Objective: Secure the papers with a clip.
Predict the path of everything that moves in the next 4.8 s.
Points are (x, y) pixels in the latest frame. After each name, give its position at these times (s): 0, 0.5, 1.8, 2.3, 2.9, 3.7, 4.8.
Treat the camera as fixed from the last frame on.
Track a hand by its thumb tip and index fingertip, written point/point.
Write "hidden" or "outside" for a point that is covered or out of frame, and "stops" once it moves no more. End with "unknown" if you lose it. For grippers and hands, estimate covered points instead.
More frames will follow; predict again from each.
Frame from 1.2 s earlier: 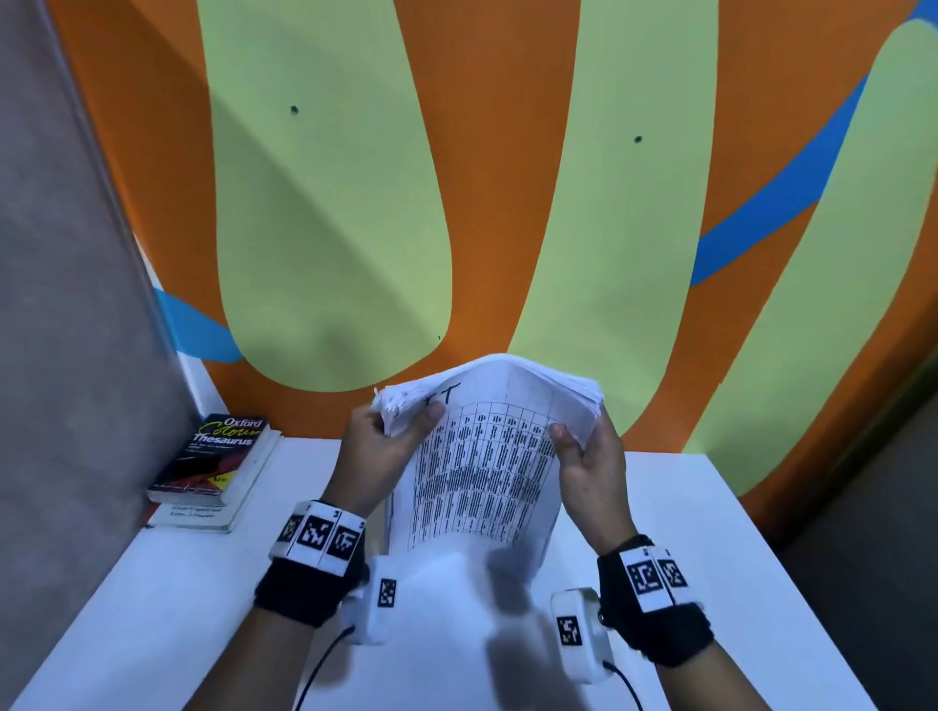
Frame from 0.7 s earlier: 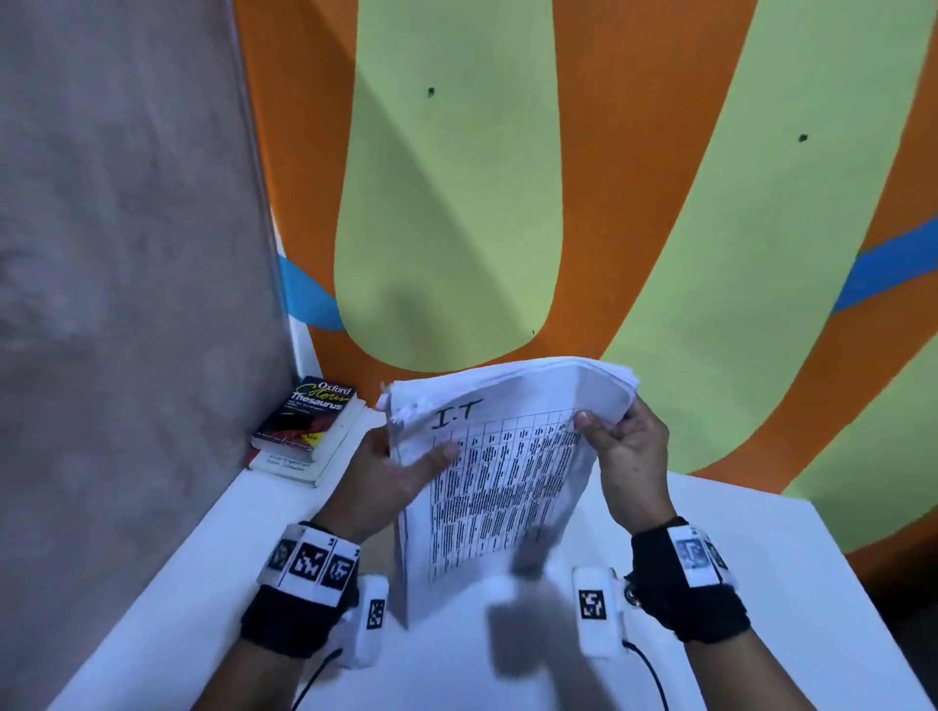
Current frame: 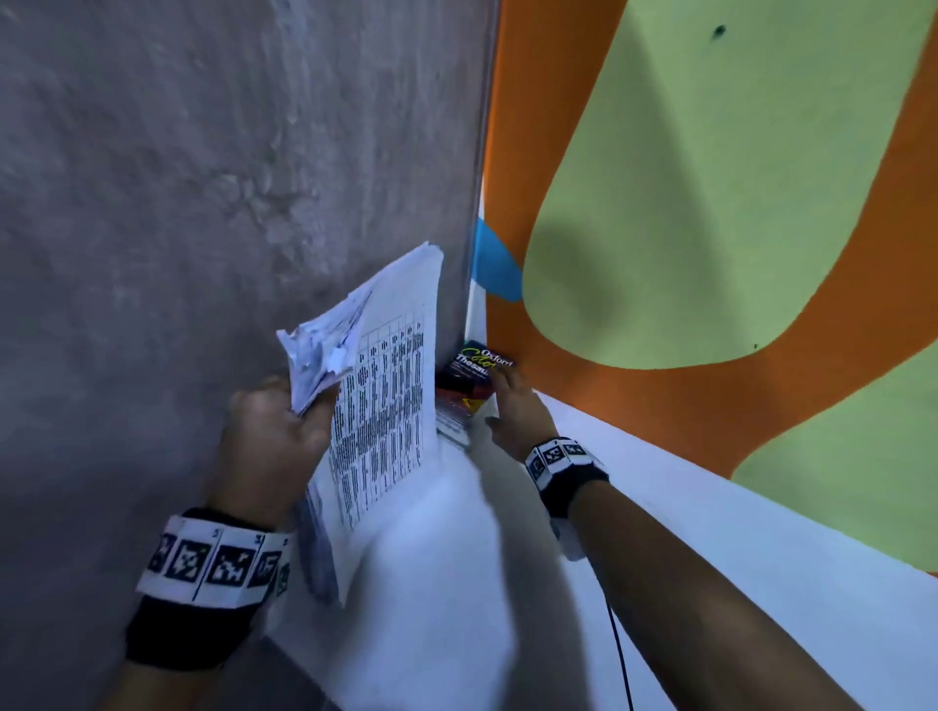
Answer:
stack of printed papers: (374, 418) (357, 400) (720, 503) (792, 548) (801, 563) (816, 552) (751, 533)
black binder clip: hidden hidden (867, 353) (869, 389) (866, 395) (849, 399) (798, 386)
left hand: (337, 378)/(315, 425) (311, 375)/(291, 418) (696, 427)/(651, 423) (756, 455)/(765, 481) (756, 448)/(772, 429) (790, 464)/(763, 428) (699, 526)/(667, 529)
right hand: (492, 420)/(493, 373) (443, 415)/(442, 394) outside outside outside outside (824, 610)/(847, 597)

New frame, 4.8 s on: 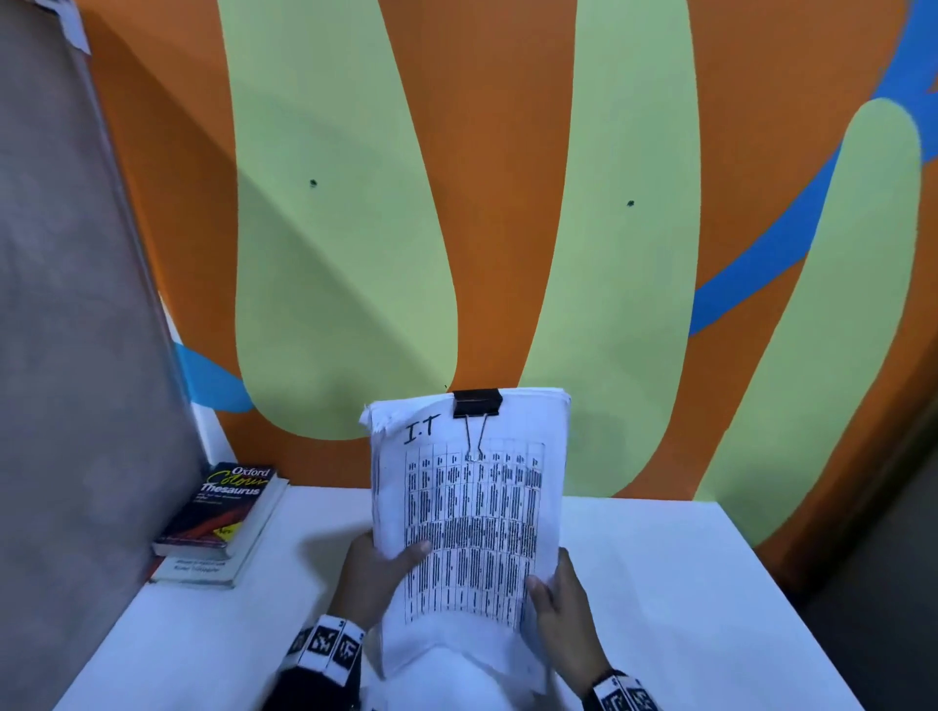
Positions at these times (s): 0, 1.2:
stack of printed papers: (469, 531) (456, 623)
black binder clip: (476, 405) (459, 511)
left hand: (431, 546)/(407, 562) outside/(416, 656)
right hand: (520, 563)/(548, 544) outside

